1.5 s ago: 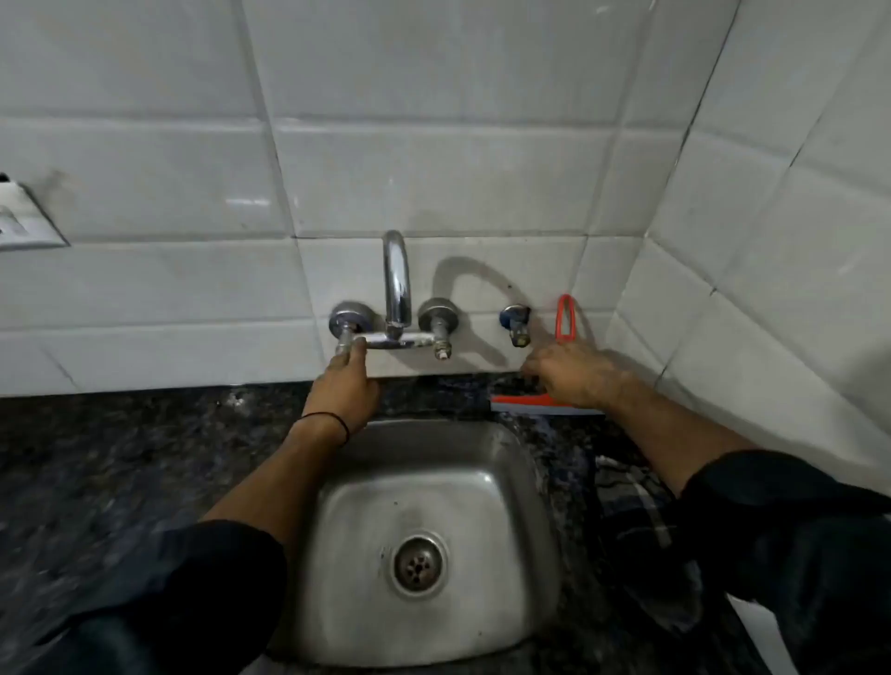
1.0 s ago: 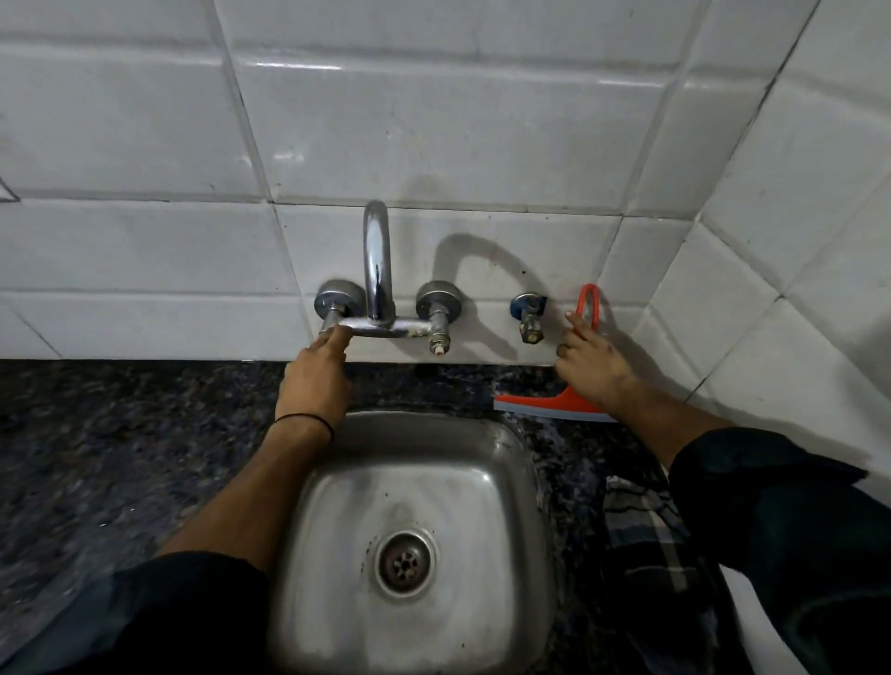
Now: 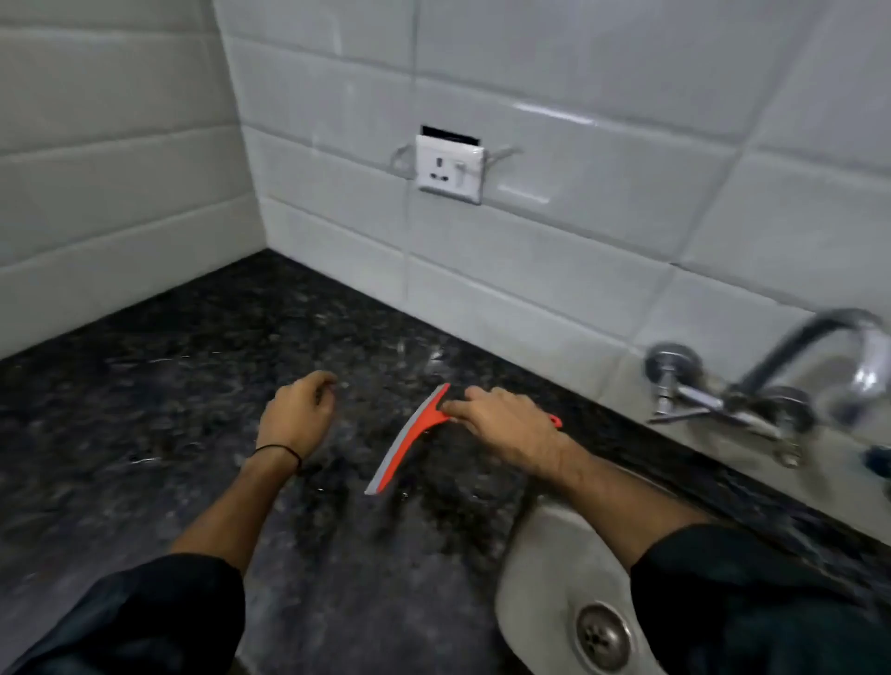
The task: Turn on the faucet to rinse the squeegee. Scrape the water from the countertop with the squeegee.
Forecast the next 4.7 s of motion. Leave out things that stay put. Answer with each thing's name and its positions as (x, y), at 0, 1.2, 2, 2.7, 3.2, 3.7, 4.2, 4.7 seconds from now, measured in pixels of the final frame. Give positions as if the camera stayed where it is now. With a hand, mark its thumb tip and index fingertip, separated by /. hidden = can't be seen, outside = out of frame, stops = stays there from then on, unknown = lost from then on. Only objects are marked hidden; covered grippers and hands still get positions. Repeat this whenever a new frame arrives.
orange squeegee: (432, 416) (214, 259) (302, 294) (90, 304) (250, 353) (96, 320) outside outside
left hand: (327, 390)/(335, 379) (215, 357)/(192, 332) (152, 355)/(140, 339) (90, 403)/(50, 385) (59, 414)/(41, 398) outside outside outside
right hand: (452, 421)/(439, 409) (246, 268)/(227, 262) (329, 304)/(322, 302) (121, 316)/(116, 310) (288, 358)/(260, 359) (153, 349)/(132, 336) outside outside

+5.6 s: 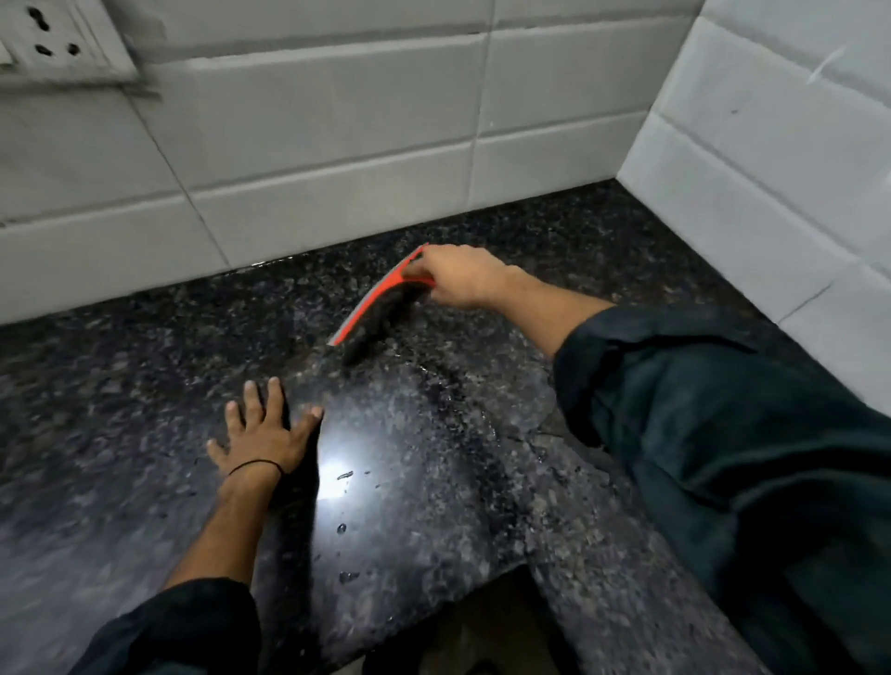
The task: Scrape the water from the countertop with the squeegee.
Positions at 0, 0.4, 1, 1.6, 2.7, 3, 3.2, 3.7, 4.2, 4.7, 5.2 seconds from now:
orange squeegee: (397, 280) (343, 322) (621, 424) (547, 312) (594, 447) (558, 471) (662, 513) outside (782, 385) (681, 266) (782, 369)
left hand: (318, 408)/(274, 380) (292, 408)/(270, 379) (370, 417)/(353, 382) (514, 446)/(489, 387) (478, 468)/(461, 420) (465, 465)/(458, 419) (478, 463)/(469, 420) (664, 528)/(644, 473) (643, 421)/(623, 395) (639, 395)/(608, 336) (640, 395)/(608, 335)
right hand: (435, 295)/(401, 290) (372, 315)/(356, 307) (685, 416)/(626, 413) (591, 314)/(560, 309) (667, 450)/(607, 436) (619, 469)/(562, 461) (750, 533)/(686, 503) outside (856, 421)/(798, 380) (731, 281)/(689, 261) (828, 399)/(808, 379)

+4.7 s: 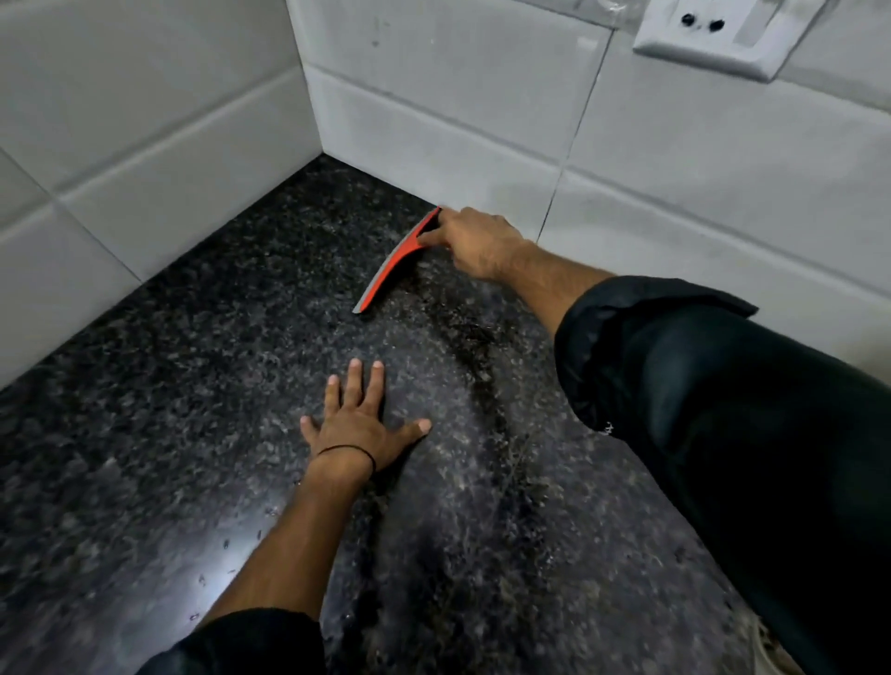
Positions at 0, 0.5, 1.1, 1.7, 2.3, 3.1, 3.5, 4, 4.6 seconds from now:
orange squeegee: (409, 246) (544, 312) (857, 515) (684, 471) (870, 667) outside outside (741, 662) outside
left hand: (432, 419)/(378, 360) (431, 420)/(375, 361) (644, 549)/(603, 477) (586, 544)/(566, 481) (595, 565)/(563, 497) (515, 660)/(478, 587) (517, 663)/(481, 588) outside/(418, 662) outside
right hand: (462, 242)/(416, 235) (592, 328)/(572, 309) outside (796, 515)/(715, 476) outside outside outside outside outside

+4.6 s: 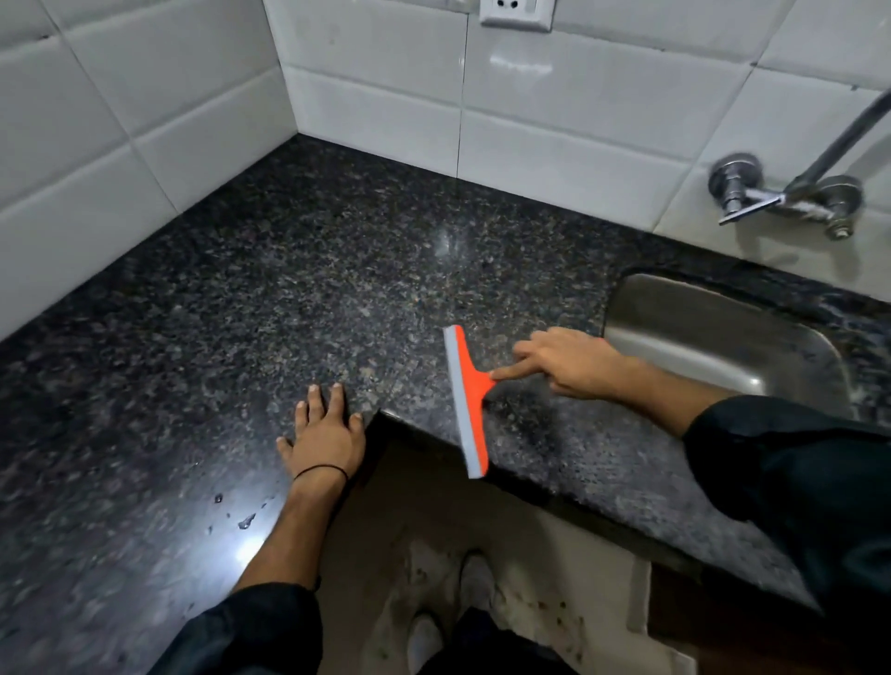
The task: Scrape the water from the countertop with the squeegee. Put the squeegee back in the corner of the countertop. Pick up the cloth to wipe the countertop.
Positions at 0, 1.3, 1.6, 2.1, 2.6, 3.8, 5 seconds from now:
orange squeegee: (479, 385) (833, 375) outside outside outside outside hidden
dark checked cloth: outside outside outside outside outside outside (460, 186)
left hand: (355, 412)/(334, 384) (704, 376)/(697, 362) (789, 316)/(780, 304) (855, 253)/(883, 205) (836, 265)/(864, 206) outside (388, 226)/(388, 225)
right hand: (546, 369)/(489, 373) (856, 392)/(837, 389) outside outside outside outside (462, 194)/(454, 180)

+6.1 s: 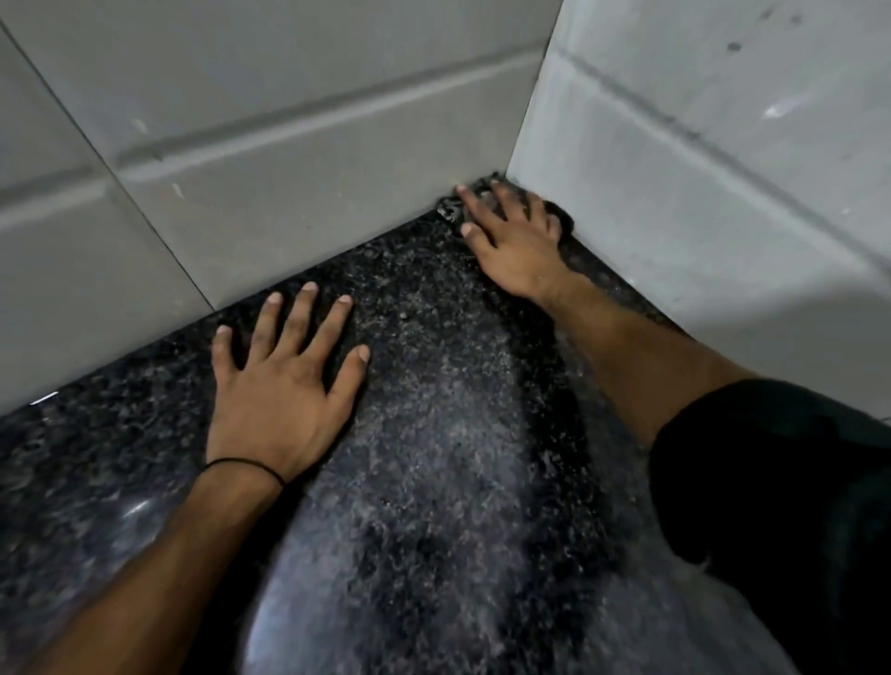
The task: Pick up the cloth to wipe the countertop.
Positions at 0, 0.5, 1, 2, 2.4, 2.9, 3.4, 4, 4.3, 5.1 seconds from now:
dark checked cloth: (501, 216) (499, 212) (472, 260) (73, 441) outside outside outside outside (255, 513) (691, 380)
left hand: (361, 347)/(340, 293) (330, 337)/(304, 284) (122, 467)/(84, 395) (139, 456)/(115, 390) (47, 569)/(44, 471) outside outside outside (341, 532)/(296, 450) (749, 441)/(739, 371)
right hand: (465, 225)/(463, 192) (474, 223)/(480, 196) (450, 281)/(442, 241) (352, 432)/(362, 374) (286, 474)/(299, 402) (216, 652)/(243, 543) outside outside/(672, 653) (782, 634)/(769, 548) (801, 587)/(806, 523)

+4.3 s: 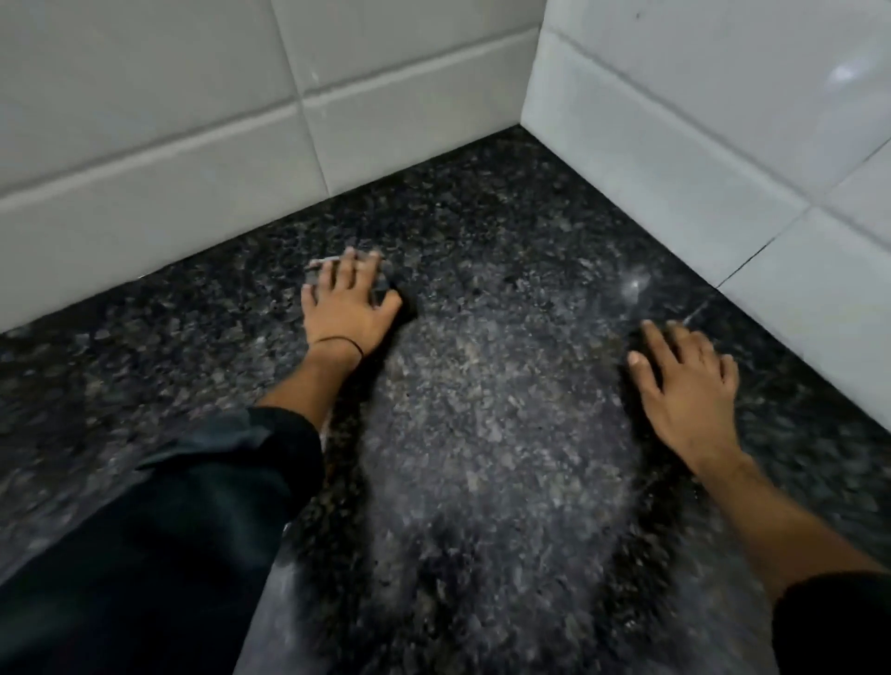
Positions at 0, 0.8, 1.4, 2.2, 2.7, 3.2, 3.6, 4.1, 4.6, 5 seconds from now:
dark checked cloth: (354, 281) (629, 246) (627, 274) (439, 353) (287, 487) (248, 619) outside (528, 618) (532, 557) (731, 418)
left hand: (396, 295)/(374, 259) (659, 280)/(664, 241) (645, 311)/(663, 273) (468, 383)/(458, 333) (328, 511)/(305, 449) (284, 649)/(259, 567) outside/(312, 629) outside/(551, 581) (499, 457)/(494, 412) (531, 426)/(521, 389)
right hand: (639, 357)/(651, 329) (668, 350)/(688, 326) (670, 356)/(688, 328) (589, 503)/(599, 455) (558, 541)/(569, 487) (504, 607)/(517, 541) (505, 609)/(516, 542) (623, 608)/(633, 549) (538, 536)/(566, 479) (733, 404)/(738, 374)

